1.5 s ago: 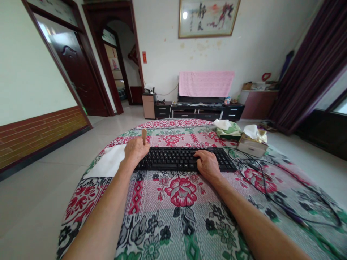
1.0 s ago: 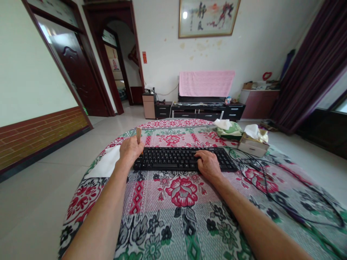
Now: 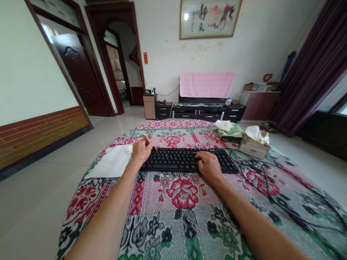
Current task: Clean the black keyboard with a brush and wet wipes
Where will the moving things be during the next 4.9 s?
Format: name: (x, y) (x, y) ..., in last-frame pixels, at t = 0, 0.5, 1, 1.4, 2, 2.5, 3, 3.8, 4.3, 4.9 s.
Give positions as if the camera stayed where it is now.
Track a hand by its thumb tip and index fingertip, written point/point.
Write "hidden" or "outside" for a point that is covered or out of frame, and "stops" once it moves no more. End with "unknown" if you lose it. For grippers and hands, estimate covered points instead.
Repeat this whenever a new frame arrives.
small wooden-handled brush: (150, 142) (152, 144) (152, 142) (158, 144) (163, 145) (163, 145) (144, 142) (141, 141) (141, 142) (138, 145)
left hand: (149, 143)/(149, 142) (153, 144)/(153, 144) (155, 143)/(157, 142) (159, 145)/(161, 143) (164, 146)/(165, 144) (165, 146)/(167, 146) (146, 141)/(145, 143) (143, 142)/(141, 145) (144, 142)/(144, 142) (141, 146)/(143, 149)
right hand: (201, 160)/(195, 158) (201, 160)/(195, 158) (201, 160)/(195, 158) (201, 160)/(195, 158) (201, 160)/(195, 158) (201, 160)/(195, 158) (201, 160)/(195, 158) (201, 160)/(195, 158) (200, 160)/(195, 157) (192, 163)/(188, 161)

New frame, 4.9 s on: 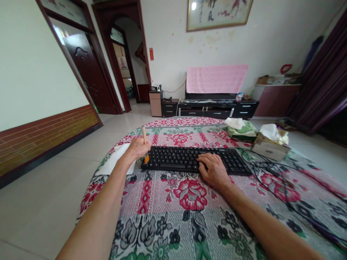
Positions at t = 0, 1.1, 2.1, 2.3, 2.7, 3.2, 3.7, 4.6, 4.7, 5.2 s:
small wooden-handled brush: (145, 144) (142, 141) (137, 141) (140, 142) (141, 146) (145, 148) (147, 150) (163, 152) (168, 153) (172, 152)
left hand: (149, 145)/(150, 148) (143, 143)/(146, 141) (141, 143)/(144, 141) (142, 144)/(145, 143) (145, 146)/(146, 147) (148, 148)/(151, 150) (149, 153)/(153, 151) (165, 160)/(169, 156) (170, 162)/(173, 161) (154, 148)/(159, 147)
right hand: (200, 163)/(196, 161) (200, 163)/(197, 161) (200, 163)/(197, 161) (201, 163)/(197, 161) (201, 163)/(197, 161) (200, 163)/(196, 161) (200, 163)/(196, 161) (190, 158)/(186, 151) (180, 158)/(178, 149) (172, 152)/(170, 153)

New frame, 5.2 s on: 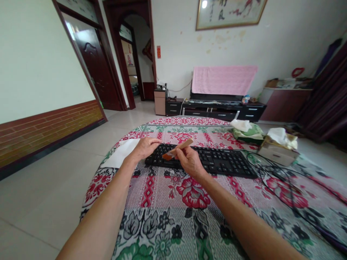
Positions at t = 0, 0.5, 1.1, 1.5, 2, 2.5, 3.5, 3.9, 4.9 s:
small wooden-handled brush: (177, 149) (176, 151) (184, 150) (201, 152) (211, 156) (218, 154) (218, 150) (212, 151) (213, 146)
left hand: (158, 144)/(163, 144) (153, 146)/(160, 147) (161, 150)/(165, 149) (170, 155)/(167, 149) (178, 166)/(174, 149) (178, 166)/(175, 149) (178, 166)/(174, 150) (178, 166)/(174, 149) (169, 147)/(167, 144)
right hand: (177, 149)/(175, 150) (173, 153)/(172, 154) (184, 150)/(183, 153) (200, 152)/(200, 156) (210, 155)/(211, 159) (214, 154)/(215, 157) (213, 147)/(212, 153) (210, 149)/(208, 154) unknown

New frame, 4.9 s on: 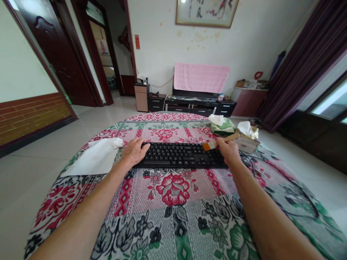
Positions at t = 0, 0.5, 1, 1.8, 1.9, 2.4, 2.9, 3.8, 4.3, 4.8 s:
small wooden-handled brush: (192, 141) (192, 138) (169, 139) (209, 140) (208, 140) (205, 141) (206, 140) (222, 140) stops
left hand: (148, 144)/(146, 142) (144, 145)/(145, 144) (137, 147)/(142, 142) (167, 165)/(164, 146) (169, 166)/(166, 144) (175, 170)/(174, 144) (175, 170)/(173, 143) unknown

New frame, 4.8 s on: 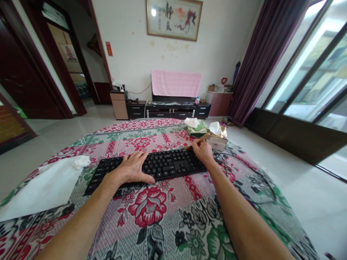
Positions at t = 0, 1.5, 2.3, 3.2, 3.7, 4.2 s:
small wooden-handled brush: (197, 142) (202, 142) (193, 142) (199, 145) (211, 143) (206, 144)
left hand: (152, 181)/(149, 152) (151, 181)/(148, 153) (160, 183)/(154, 154) (164, 179)/(156, 154) stops
right hand: (195, 142)/(194, 145) (199, 140)/(197, 144) (191, 141)/(189, 145) (196, 143)/(194, 149) (206, 142)/(204, 148) (203, 144)/(202, 150)

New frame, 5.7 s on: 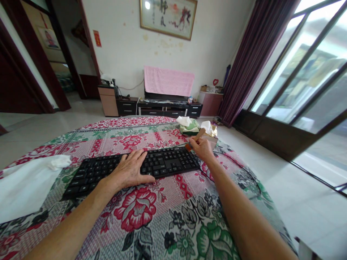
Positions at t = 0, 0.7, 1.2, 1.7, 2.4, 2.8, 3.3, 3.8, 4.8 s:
small wooden-handled brush: (195, 140) (197, 145) (195, 140) (192, 142) (191, 141) (190, 143) (192, 150) (184, 147) (182, 155)
right hand: (190, 138)/(188, 141) (194, 146)/(195, 152) (190, 140)/(189, 144) (190, 143)/(190, 149) (186, 141)/(185, 144) (187, 144)/(187, 150) (188, 153)/(190, 157) (181, 148)/(182, 154) (179, 160)/(178, 162)

